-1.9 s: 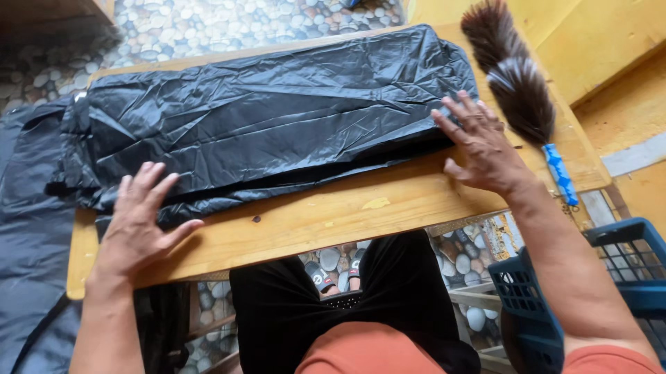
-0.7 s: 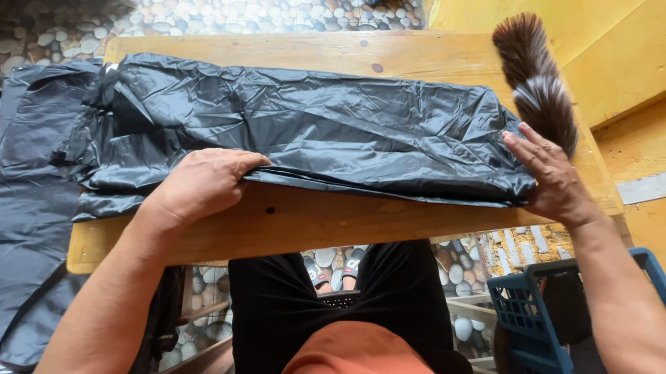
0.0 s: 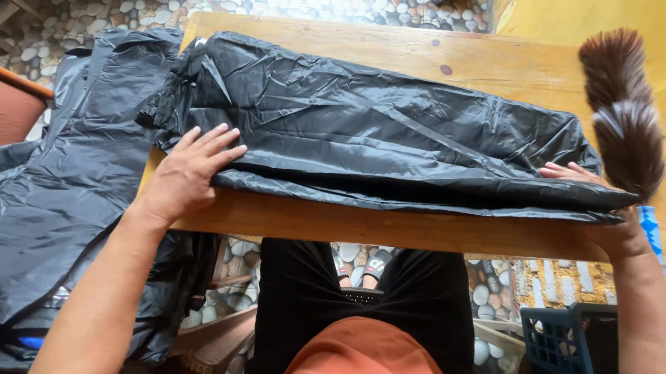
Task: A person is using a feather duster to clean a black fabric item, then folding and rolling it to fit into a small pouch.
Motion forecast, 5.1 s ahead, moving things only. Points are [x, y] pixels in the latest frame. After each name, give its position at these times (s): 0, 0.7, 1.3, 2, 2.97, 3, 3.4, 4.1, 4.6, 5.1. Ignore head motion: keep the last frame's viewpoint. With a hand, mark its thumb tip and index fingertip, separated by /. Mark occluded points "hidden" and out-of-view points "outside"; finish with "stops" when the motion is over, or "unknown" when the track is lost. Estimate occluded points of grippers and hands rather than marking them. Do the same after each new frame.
black waterproof fabric garment: [369, 135] [394, 139] [404, 142] [392, 130] [403, 138] [402, 137] [380, 137] stops
left hand: [204, 188]/[245, 155] [201, 185]/[228, 165] [212, 122]/[213, 115] [228, 91]/[227, 95] [248, 111]/[237, 106] [247, 109]/[236, 106] [307, 90]/[303, 55] [345, 139]/[335, 105] [343, 135]/[332, 105] [274, 125]/[257, 96]
right hand: [561, 197]/[546, 187] [605, 187]/[613, 194] [607, 180]/[615, 177] [577, 170]/[583, 164] [398, 130]/[396, 106] [398, 130]/[395, 108] [392, 135]/[392, 113] [489, 134]/[493, 110] [531, 132]/[534, 115] [538, 133]/[540, 115]

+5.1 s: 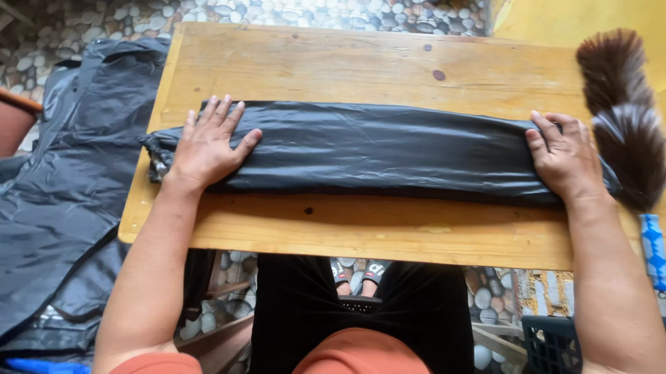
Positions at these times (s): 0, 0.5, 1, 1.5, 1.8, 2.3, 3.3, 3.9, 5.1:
black waterproof fabric garment: [373, 149] [377, 149] [384, 148] [382, 153] [367, 156] [369, 155] [373, 150] [395, 160] [392, 155]
left hand: [259, 139]/[242, 109] [251, 137]/[241, 112] [254, 136]/[244, 112] [279, 131]/[264, 91] [346, 145]/[337, 117] [342, 150]/[337, 117] [345, 148]/[338, 115] [290, 142]/[271, 113] [233, 138]/[220, 115]
right hand: [532, 142]/[534, 123] [533, 139]/[536, 124] [343, 154]/[351, 115] [342, 164]/[349, 128] [347, 154]/[349, 127] [537, 152]/[554, 125] [472, 138]/[475, 100] [354, 159]/[354, 128] [223, 147]/[223, 122]

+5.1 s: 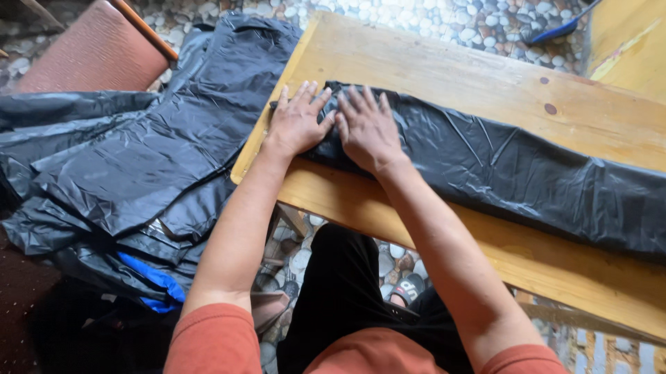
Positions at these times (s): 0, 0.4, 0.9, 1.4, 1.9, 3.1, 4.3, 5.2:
black waterproof fabric garment: [489, 169] [488, 164] [489, 166] [490, 167] [498, 168] [500, 170] [516, 177] [523, 184]
left hand: [342, 119]/[333, 97] [292, 135]/[259, 142] [320, 119]/[294, 121] [317, 130]/[302, 99] [322, 142]/[338, 118] [325, 138]/[314, 127] [367, 158]/[370, 133] [366, 163]/[375, 140]
right hand: [336, 123]/[339, 102] [332, 131]/[336, 111] [323, 135]/[327, 110] [322, 138]/[326, 113] [359, 124]/[353, 94] [343, 128]/[342, 115] [353, 103]/[367, 124] [384, 112]/[382, 112]

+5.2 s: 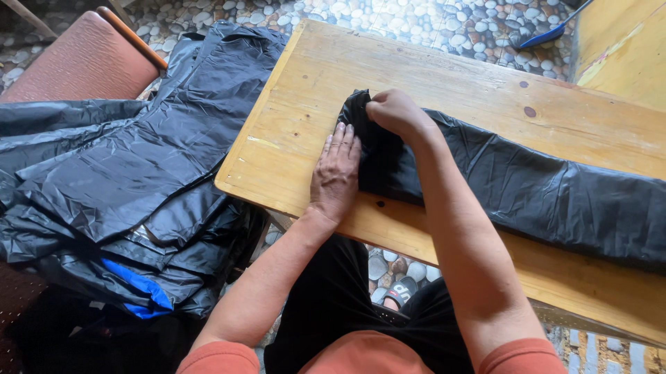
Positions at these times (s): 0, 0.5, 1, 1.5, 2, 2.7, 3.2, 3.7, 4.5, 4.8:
black waterproof fabric garment: [505, 184] [506, 183] [510, 187] [516, 189] [535, 194] [537, 193] [541, 193] [540, 193] [553, 196] [560, 190]
left hand: [351, 166]/[359, 143] [356, 162]/[362, 145] [361, 165]/[361, 143] [369, 162]/[341, 148] [396, 177]/[380, 137] [389, 176]/[394, 148] [394, 195]/[403, 156] [407, 178]/[402, 155] [415, 186]/[400, 147] [442, 195]/[437, 152]
right hand: [368, 115]/[367, 115] [370, 108]/[369, 104] [358, 120]/[366, 123] [374, 129]/[375, 129] [377, 110]/[384, 124] [420, 162]/[423, 135] [418, 162]/[423, 137] [422, 170]/[408, 137] [427, 115]/[428, 141] [428, 127]/[439, 136]

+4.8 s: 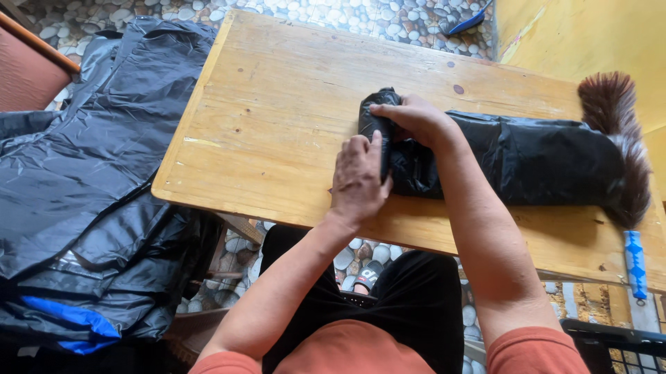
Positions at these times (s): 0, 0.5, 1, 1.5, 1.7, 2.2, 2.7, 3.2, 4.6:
black waterproof fabric garment: [489, 159] [489, 160] [462, 155] [462, 155] [463, 153] [464, 154] [449, 155] [448, 157] [466, 153]
left hand: [389, 176]/[379, 135] [380, 172]/[380, 138] [357, 160]/[366, 132] [359, 164]/[366, 133] [379, 181]/[368, 135] [394, 137]/[382, 131] [393, 134]/[410, 118] [413, 144]/[413, 112] [377, 115]/[398, 71]
right hand: [369, 112]/[381, 120] [379, 108]/[391, 114] [418, 129]/[419, 112] [421, 135]/[417, 104] [420, 131]/[393, 125] [415, 138]/[394, 119] [484, 147]/[497, 129] [486, 142]/[498, 140] [361, 184]/[366, 164]

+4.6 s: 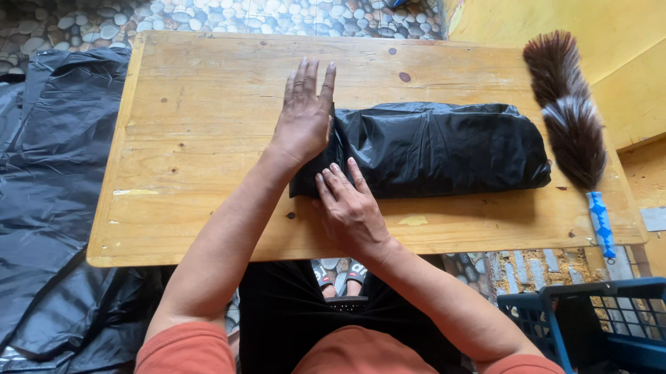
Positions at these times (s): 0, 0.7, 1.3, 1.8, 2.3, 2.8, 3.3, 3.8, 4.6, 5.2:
black waterproof fabric garment: [419, 150] [410, 151] [406, 151] [406, 149] [403, 149] [394, 147] [393, 149] [381, 151] stops
left hand: [323, 121]/[334, 72] [369, 157]/[362, 117] [372, 157]/[388, 143] [372, 157]/[389, 143] [372, 157]/[388, 143] [374, 157]/[388, 143] [373, 156]/[388, 143] [373, 157]/[389, 144] [384, 165]/[390, 147] [385, 165]/[391, 146]
right hand: [317, 205]/[318, 182] [389, 167]/[390, 141] [475, 144]/[489, 112] [537, 155]/[531, 162] [508, 143]/[515, 149] [506, 161]/[506, 142] [497, 146]/[519, 136] [462, 174]/[476, 136] [442, 161]/[448, 141] [456, 143]/[456, 135]

